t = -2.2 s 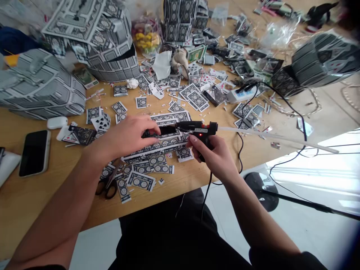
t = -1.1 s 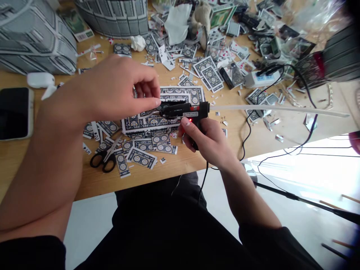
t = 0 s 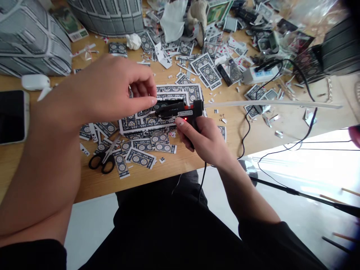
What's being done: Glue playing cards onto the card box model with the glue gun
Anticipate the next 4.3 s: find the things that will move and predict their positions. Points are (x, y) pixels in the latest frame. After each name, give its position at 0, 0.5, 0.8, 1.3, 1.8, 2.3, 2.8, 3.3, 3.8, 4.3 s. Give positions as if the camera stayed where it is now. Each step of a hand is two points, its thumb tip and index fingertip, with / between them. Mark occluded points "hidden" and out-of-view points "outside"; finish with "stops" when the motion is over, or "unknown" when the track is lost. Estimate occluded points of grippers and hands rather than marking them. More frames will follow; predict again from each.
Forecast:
black hot glue gun: (182, 111) (189, 110) (193, 108) (198, 109) (200, 108) (205, 102) (258, 82) (286, 75) (257, 90) (249, 98)
left hand: (153, 98)/(151, 99) (154, 99)/(152, 99) (154, 99)/(152, 98) (156, 101)/(153, 101) (157, 102)/(153, 102) (158, 103)/(155, 102) (156, 107)/(156, 109) (160, 109)/(159, 113) (155, 108)/(159, 112) (157, 109)/(159, 113)
right hand: (174, 117)/(187, 138) (179, 117)/(190, 138) (184, 116)/(187, 133) (189, 117)/(194, 137) (188, 117)/(194, 135) (191, 116)/(208, 132) (239, 94)/(221, 115) (268, 88)/(237, 112) (248, 97)/(223, 118) (246, 102)/(223, 116)

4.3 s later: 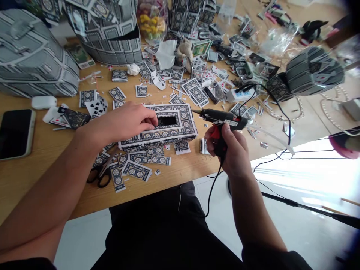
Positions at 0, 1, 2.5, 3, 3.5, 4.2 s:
black hot glue gun: (223, 120) (215, 121) (208, 137) stops
left hand: (153, 126)/(155, 128) (151, 125)/(155, 128) (137, 128)/(139, 106) (139, 128)/(144, 105) (152, 128)/(148, 129) (156, 126)/(152, 130)
right hand: (223, 122)/(209, 132) (211, 125)/(208, 129) (140, 132)/(146, 135) (150, 130)/(155, 134) (156, 129)/(156, 131) (161, 130)/(154, 121)

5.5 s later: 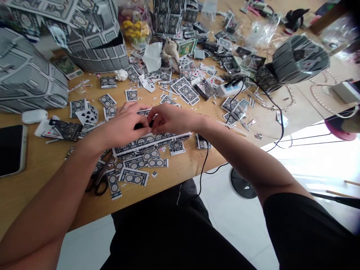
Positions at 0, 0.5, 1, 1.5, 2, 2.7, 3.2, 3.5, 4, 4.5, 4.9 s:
flat playing-card box model with slot: (151, 131) (151, 132) (151, 132) (150, 132) (149, 130) (147, 129) (146, 130) (145, 131) (144, 131) (144, 129) (144, 132)
left hand: (150, 130)/(146, 133) (150, 130)/(148, 133) (151, 131)/(148, 134) (154, 130)/(149, 133) (155, 131)/(149, 135) (165, 134)/(170, 133) (168, 132)/(170, 132) (166, 130)/(168, 130) (165, 129)/(168, 129) (160, 127)/(166, 127) (142, 113)/(142, 113)
right hand: (154, 133)/(150, 129) (155, 133)/(149, 129) (156, 133)/(149, 128) (162, 129)/(149, 126) (178, 113)/(173, 112) (179, 129)/(172, 126) (174, 136)/(172, 127) (172, 139)/(170, 132) (172, 141)/(170, 134) (171, 142)/(172, 130) (187, 134)/(181, 132)

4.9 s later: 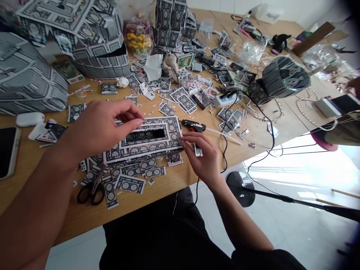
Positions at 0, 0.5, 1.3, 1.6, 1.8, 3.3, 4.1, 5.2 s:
left hand: (142, 121)/(142, 121) (137, 124)/(137, 115) (143, 120)/(136, 120) (144, 120)/(135, 123) (144, 120)/(135, 123) (142, 130)/(144, 120) (128, 131)/(130, 127) (127, 131)/(125, 128)
right hand: (185, 143)/(179, 140) (162, 153)/(161, 137) (162, 154)/(163, 134) (162, 155)/(164, 134) (166, 151)/(175, 130) (163, 152)/(174, 129) (150, 130)/(144, 123) (154, 130)/(153, 125)

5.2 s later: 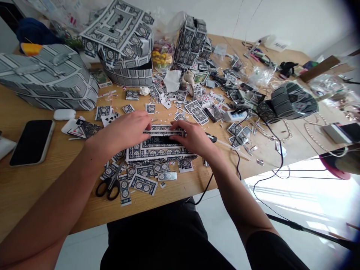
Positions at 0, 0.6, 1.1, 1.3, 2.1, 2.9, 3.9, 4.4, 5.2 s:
left hand: (147, 134)/(146, 131) (148, 134)/(146, 131) (158, 152)/(157, 147) (157, 152)/(157, 147) (151, 125)/(151, 129) (144, 129)/(148, 132) (152, 134)/(153, 131) (151, 131)/(152, 131) (140, 123)/(142, 125)
right hand: (172, 136)/(171, 131) (172, 136)/(172, 132) (169, 154)/(167, 144) (170, 157)/(166, 143) (170, 157)/(168, 144) (181, 138)/(180, 132) (173, 133)/(171, 133) (173, 134)/(171, 133) (175, 135)/(172, 130)

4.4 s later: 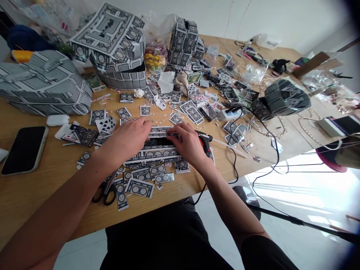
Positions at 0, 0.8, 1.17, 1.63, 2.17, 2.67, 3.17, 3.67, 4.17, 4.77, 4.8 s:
left hand: (146, 133)/(147, 133) (134, 126)/(136, 128) (129, 131)/(130, 130) unknown

